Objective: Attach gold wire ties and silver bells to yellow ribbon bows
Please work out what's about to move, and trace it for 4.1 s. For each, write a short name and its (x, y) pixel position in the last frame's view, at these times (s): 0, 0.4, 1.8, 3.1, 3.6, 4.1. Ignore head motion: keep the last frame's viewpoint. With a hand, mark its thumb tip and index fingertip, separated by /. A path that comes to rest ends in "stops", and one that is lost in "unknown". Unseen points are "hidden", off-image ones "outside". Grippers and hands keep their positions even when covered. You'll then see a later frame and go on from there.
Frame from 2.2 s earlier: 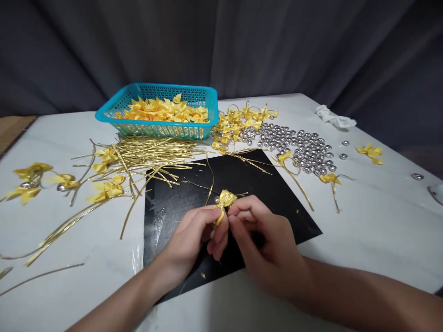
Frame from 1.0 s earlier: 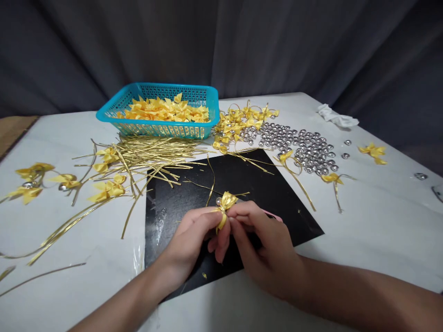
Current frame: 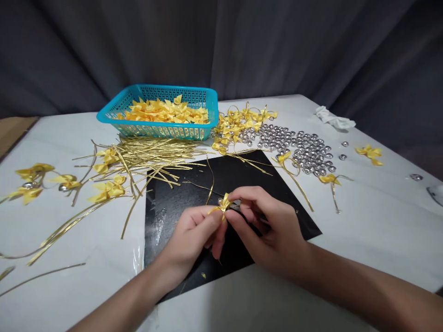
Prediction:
yellow ribbon bow with silver bell: (224, 205) (231, 210) (232, 209) (222, 205) (219, 200) (216, 199)
gold wire tie: (226, 211) (238, 208) (299, 198) (230, 223) (230, 241) (231, 244)
left hand: (228, 206)/(219, 243) (239, 211)/(222, 254) (231, 211)/(224, 246) (220, 210)/(209, 238) (217, 208)/(210, 236) (216, 204)/(210, 234)
right hand: (230, 212)/(227, 202) (243, 198)/(240, 211) unknown

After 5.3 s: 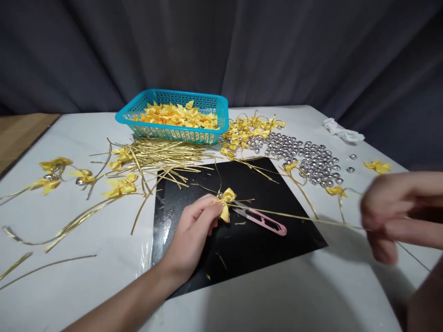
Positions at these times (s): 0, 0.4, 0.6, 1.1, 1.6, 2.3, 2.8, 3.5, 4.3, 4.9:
yellow ribbon bow with silver bell: (226, 201) (227, 205) (232, 206) (216, 193) (223, 198) (231, 205) (229, 204) (234, 202) (230, 201) (236, 203)
gold wire tie: (298, 218) (236, 230) (240, 225) (244, 207) (288, 215) (239, 226) (237, 222) (242, 219) (266, 197) (236, 229)
left hand: (222, 201)/(226, 223) (226, 204)/(233, 226) (230, 206)/(228, 232) (218, 194)/(226, 212) (223, 198)/(231, 219) (232, 206)/(233, 219) (233, 205)/(233, 219) (237, 206)/(230, 210) (231, 202)/(227, 213) (236, 205)/(232, 212)

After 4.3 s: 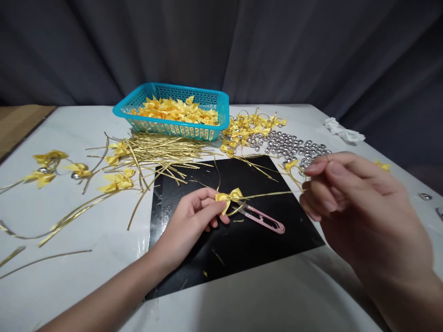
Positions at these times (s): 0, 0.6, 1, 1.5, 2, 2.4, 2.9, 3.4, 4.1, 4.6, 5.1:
yellow ribbon bow with silver bell: (229, 198) (235, 200) (238, 203) (238, 201) (226, 193) (229, 197) (228, 197) (220, 191) (231, 201) (235, 202) (226, 196)
gold wire tie: (267, 195) (235, 226) (241, 229) (238, 233) (239, 202) (242, 201) (241, 209) (237, 202) (231, 221) (228, 226) (237, 208)
left hand: (230, 199)/(226, 210) (235, 202)/(230, 209) (239, 207)/(243, 212) (238, 201)/(240, 209) (227, 193)/(228, 201) (232, 197)/(229, 205) (231, 198)/(227, 206) (223, 190)/(221, 198) (234, 202)/(232, 208) (234, 202)/(235, 208) (228, 196)/(227, 205)
right hand: (318, 163)/(307, 174) (242, 212)/(247, 230) (243, 209)/(249, 232) (237, 213)/(244, 235) (245, 207)/(244, 211) (259, 201)/(252, 204) (248, 204)/(247, 212) (248, 213)/(258, 223) (239, 214)/(240, 228) (233, 208)/(235, 218) (232, 215)/(235, 216)

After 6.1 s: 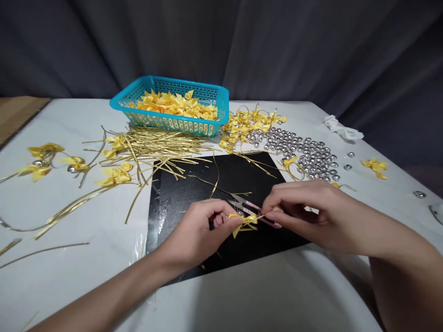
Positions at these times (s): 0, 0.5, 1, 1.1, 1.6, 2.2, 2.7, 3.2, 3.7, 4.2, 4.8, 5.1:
yellow ribbon bow with silver bell: (243, 221) (246, 234) (248, 240) (248, 235) (237, 213) (232, 203) (231, 203) (231, 205) (229, 203) (234, 210) (244, 222) (243, 218)
gold wire tie: (252, 224) (248, 225) (247, 222) (249, 217) (244, 230) (237, 221) (235, 222) (234, 222) (239, 209) (238, 227) (248, 244) (248, 241)
left hand: (243, 219)/(236, 232) (242, 228)/(233, 244) (245, 234)/(241, 248) (246, 229)/(242, 242) (240, 208)/(238, 221) (234, 200)/(236, 209) (233, 199)/(236, 209) (234, 200)/(234, 210) (231, 197)/(228, 210) (233, 205)/(233, 218) (240, 219)/(239, 233) (240, 214)/(238, 227)
right hand: (268, 213)/(268, 221) (247, 212)/(237, 218) (234, 200)/(232, 207) (239, 197)/(236, 203) (253, 210)/(252, 222) (246, 213)/(236, 222) (246, 212)/(238, 222) (244, 217)/(230, 224) (250, 204)/(253, 210) (248, 216)/(248, 227) (240, 197)/(239, 197) (243, 188)/(244, 192)

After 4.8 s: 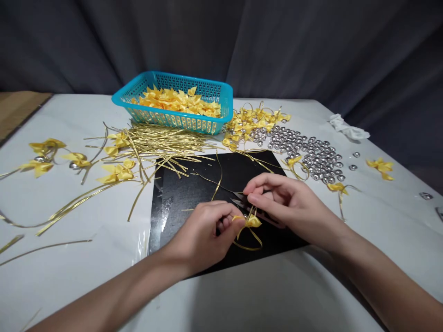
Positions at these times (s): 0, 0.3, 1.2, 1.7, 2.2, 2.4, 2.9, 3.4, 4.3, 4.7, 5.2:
yellow ribbon bow with silver bell: (248, 221) (246, 217) (234, 201) (235, 201) (235, 200) (236, 200) (237, 198) (240, 214) (243, 213) (241, 213) (239, 202)
gold wire tie: (252, 243) (252, 240) (233, 219) (241, 217) (248, 215) (247, 213) (251, 203) (249, 222) (247, 222) (274, 203) (273, 201)
left hand: (244, 218)/(242, 232) (244, 214)/(242, 226) (234, 198)/(234, 209) (235, 199)/(234, 209) (235, 196)/(232, 209) (236, 197)/(232, 210) (237, 196)/(234, 209) (240, 210)/(231, 222) (234, 213)/(233, 225) (235, 211)/(234, 223) (236, 199)/(235, 213)
right hand: (245, 196)/(243, 196) (247, 187)/(248, 191) (240, 215)/(234, 230) (235, 218)/(229, 224) (240, 214)/(235, 218) (238, 211)/(239, 217) (241, 203)/(250, 200) (237, 196)/(238, 206) (264, 168)/(264, 177) (308, 147)/(309, 155) (322, 158)/(316, 165)

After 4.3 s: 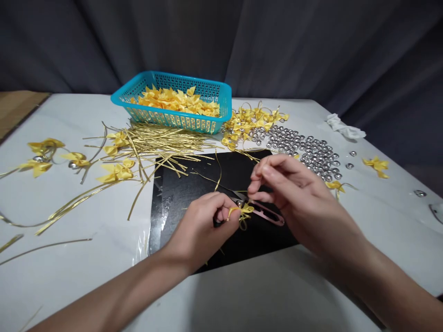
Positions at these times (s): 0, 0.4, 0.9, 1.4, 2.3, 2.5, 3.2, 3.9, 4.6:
yellow ribbon bow with silver bell: (242, 211) (240, 211) (238, 200) (235, 196) (238, 195) (234, 192) (229, 191) (227, 192) (249, 226)
gold wire tie: (246, 219) (272, 201) (272, 199) (243, 205) (243, 202) (240, 201) (239, 197) (244, 197) (244, 216)
left hand: (234, 211)/(233, 223) (234, 209)/(233, 221) (235, 197)/(234, 211) (235, 191)/(235, 203) (241, 198)/(237, 206) (234, 191)/(229, 206) (230, 190)/(222, 206) (230, 192)/(220, 204) (242, 230)/(232, 239)
right hand: (262, 166)/(263, 175) (305, 146)/(306, 153) (318, 156)/(313, 162) (251, 205)/(242, 199) (244, 210)/(241, 212) (241, 213)/(238, 214) (251, 193)/(245, 195) (258, 196)/(257, 200) (244, 202)/(244, 215)

